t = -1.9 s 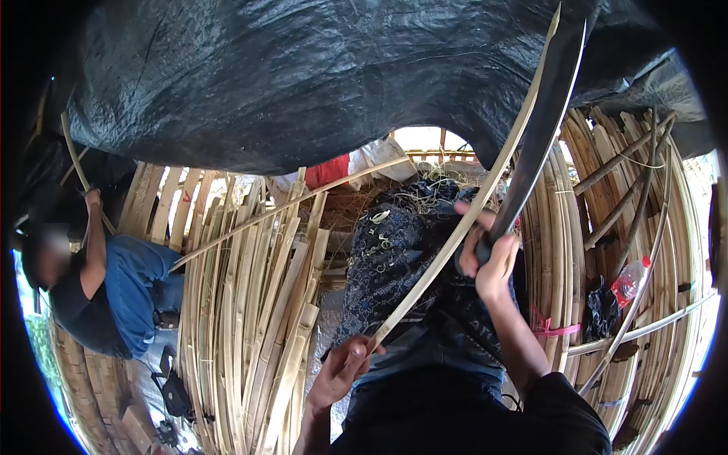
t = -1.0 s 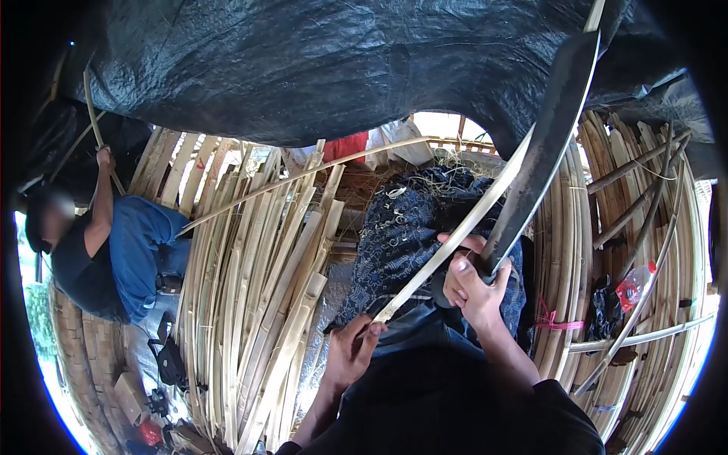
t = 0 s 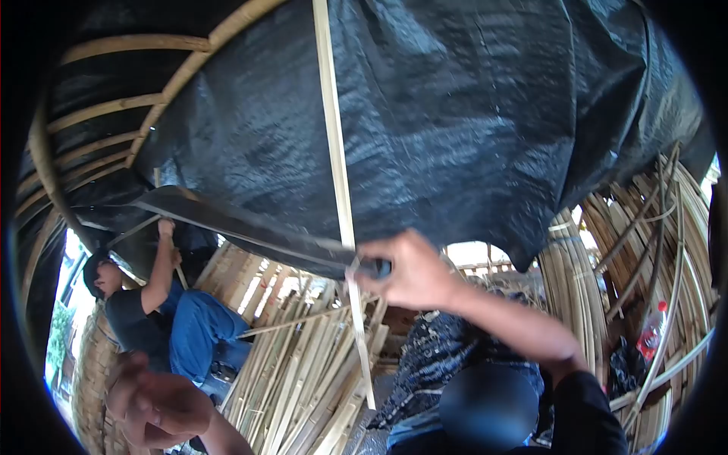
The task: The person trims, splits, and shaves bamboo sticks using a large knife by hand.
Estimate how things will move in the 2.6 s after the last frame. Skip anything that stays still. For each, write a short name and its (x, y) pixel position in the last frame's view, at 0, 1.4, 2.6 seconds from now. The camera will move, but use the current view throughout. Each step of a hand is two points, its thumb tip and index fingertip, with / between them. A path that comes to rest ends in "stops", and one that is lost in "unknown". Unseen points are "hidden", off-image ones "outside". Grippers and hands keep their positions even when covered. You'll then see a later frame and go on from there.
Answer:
large knife with black handle: (267, 237) (354, 361) (637, 259)
long pale bamboo strip: (344, 199) (288, 374) (447, 308)
left hand: (151, 409)/(132, 393) (272, 388)/(271, 384) (401, 383)/(399, 387)
right hand: (356, 276)/(356, 260) (412, 343)/(370, 313) (659, 274)/(661, 248)

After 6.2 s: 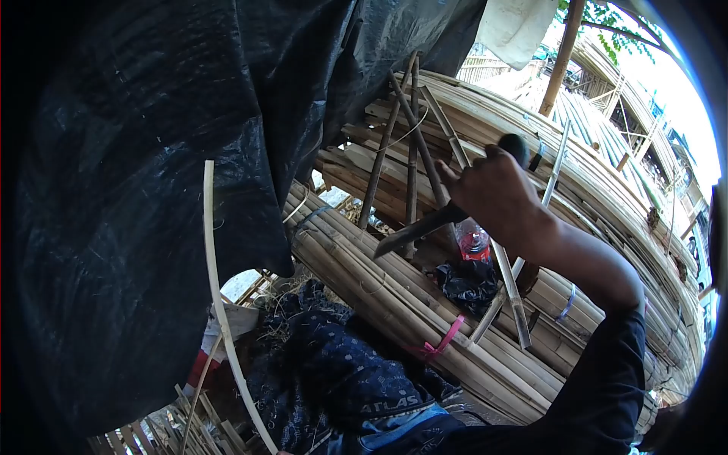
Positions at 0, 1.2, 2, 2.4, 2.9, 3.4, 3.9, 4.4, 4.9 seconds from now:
large knife with black handle: (438, 218) (236, 426) (237, 387) (245, 421) (225, 368) (245, 410) (247, 414) (234, 387) (210, 314)
long pale bamboo strip: (221, 313) (222, 339) (242, 343) (243, 333) (249, 340) (243, 333) (229, 340) (231, 343) (237, 354)
left hand: (279, 454)/outside outside outside (293, 453)/outside outside outside outside outside outside
right hand: (470, 192)/(453, 169) (283, 428)/(286, 407) (284, 399)/(300, 371) (281, 418)/(296, 388) (265, 378)/(283, 348) (281, 410)/(295, 378) (285, 409)/(298, 374) (274, 385)/(287, 351) (260, 335)/(287, 311)

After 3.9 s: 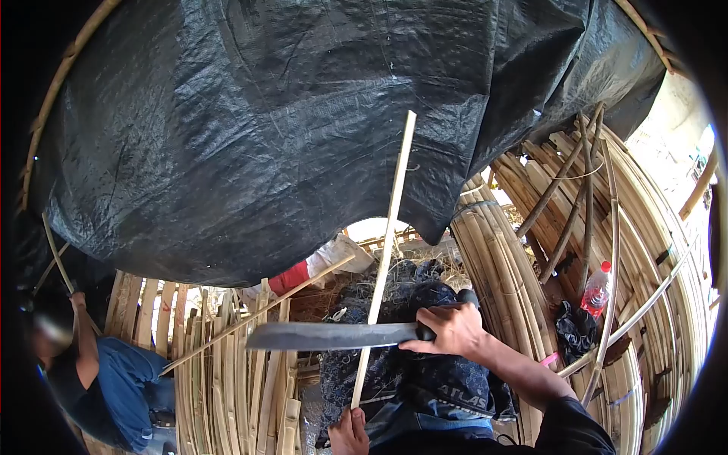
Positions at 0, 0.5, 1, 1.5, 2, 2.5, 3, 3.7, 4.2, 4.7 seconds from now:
large knife with black handle: (358, 336) (367, 305) (382, 232) (357, 328) (354, 345) (356, 316) (358, 277) (360, 283) (371, 279) (379, 242)
long pale bamboo strip: (384, 264) (389, 266) (382, 280) (391, 273) (384, 269) (380, 271) (387, 288) (391, 278) (391, 282) (382, 292)
left hand: (358, 411)/(360, 418) (360, 418)/(363, 433) (352, 426)/(365, 440) (361, 423)/(367, 437) (356, 420)/(365, 436) (355, 421)/(366, 434) (359, 430)/(371, 438) (358, 431)/(370, 434) (362, 430)/(369, 427) (363, 418)/(367, 414)
right hand: (403, 348)/(432, 324) (411, 322)/(439, 298) (426, 273)/(451, 266) (406, 337)/(435, 311) (402, 348)/(431, 322) (402, 335)/(433, 313) (412, 303)/(438, 284) (416, 307)/(441, 287) (428, 297)/(450, 274) (432, 274)/(456, 256)

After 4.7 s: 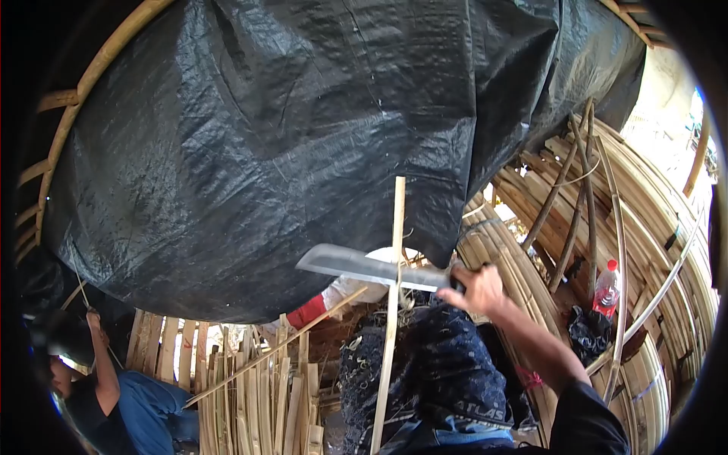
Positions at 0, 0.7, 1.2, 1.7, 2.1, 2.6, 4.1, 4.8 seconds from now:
large knife with black handle: (384, 273) (408, 221) (443, 184) (442, 226) (432, 223) (412, 240) (354, 393) (398, 285)
long pale bamboo strip: (391, 318) (399, 322) (384, 323) (403, 330) (405, 349) (400, 352) (378, 373) (343, 400)
left hand: (381, 436)/(385, 433) (380, 428)/(380, 422) (377, 428)/(376, 418) (376, 431)/(371, 419) (371, 440)/(366, 423) (401, 375)/(416, 379) (377, 398)/(379, 401) (346, 421)/(361, 433)
right hand: (437, 298)/(459, 278) (449, 248)/(470, 240) (467, 218)/(482, 238) (436, 293)/(424, 294) (407, 299)/(404, 308) (412, 315)/(408, 306) (400, 388)/(421, 362) (425, 332)/(430, 355)

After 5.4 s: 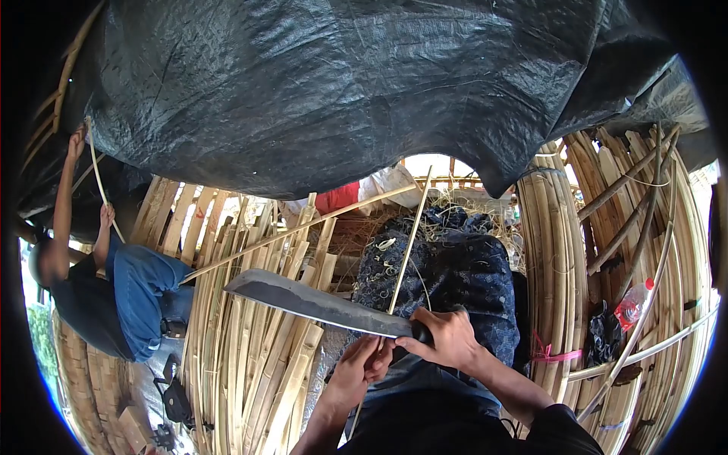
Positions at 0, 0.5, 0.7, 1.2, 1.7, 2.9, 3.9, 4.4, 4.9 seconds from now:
large knife with black handle: (341, 312) (347, 340) (372, 314) (459, 198) (349, 319) (502, 196) (406, 225) (435, 209) (345, 345)
long pale bamboo strip: (394, 303) (402, 307) (401, 302) (401, 309) (397, 302) (370, 324) (383, 318) (394, 303) (405, 304)
left hand: (378, 336)/(387, 347) (387, 346)/(394, 353) (386, 352)/(393, 362) (384, 349)/(396, 361) (390, 350)/(388, 337) (357, 368)/(369, 387) (377, 384)/(372, 383) (385, 356)/(400, 361) (390, 357)/(394, 365)
right hand: (398, 344)/(420, 323) (402, 350)/(430, 325) (425, 326)/(454, 300) (482, 265)/(480, 284) (405, 348)/(431, 330) (515, 224)/(494, 258) (453, 260)/(473, 254) (470, 274)/(471, 284) (400, 360)/(425, 334)

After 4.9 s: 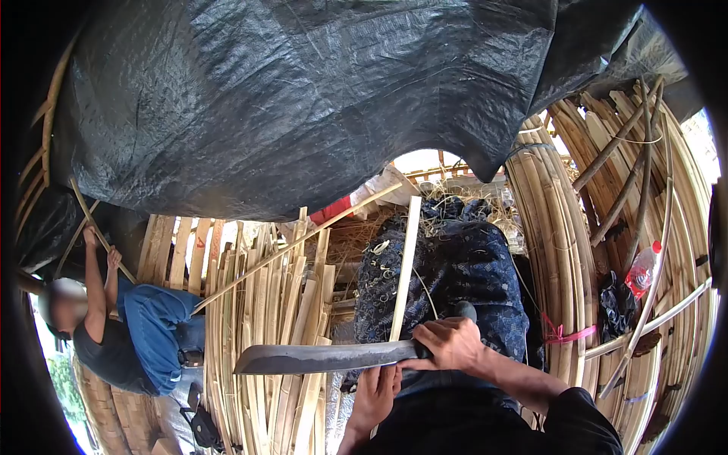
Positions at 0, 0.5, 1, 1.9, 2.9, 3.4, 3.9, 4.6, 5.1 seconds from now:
large knife with black handle: (347, 357) (384, 267) (463, 170) (357, 338) (465, 160) (353, 358) (385, 330) (491, 154) (340, 339)
long pale bamboo strip: (400, 309) (394, 317) (413, 326) (409, 309) (388, 326) (404, 311) (396, 322) (368, 348) (386, 306)
left hand: (392, 363)/(398, 370) (380, 381)/(390, 396) (392, 382)/(403, 396) (395, 358)/(402, 382) (380, 361)/(385, 385) (397, 357)/(402, 374) (385, 372)/(390, 399) (347, 404)/(356, 426) (377, 356)/(379, 360)
right hand: (402, 365)/(425, 337) (444, 276)/(467, 261) (470, 241)/(461, 257) (429, 349)/(440, 325) (480, 230)/(470, 261) (410, 357)/(429, 330) (429, 324)/(445, 295) (480, 215)/(470, 238) (389, 353)/(417, 332)

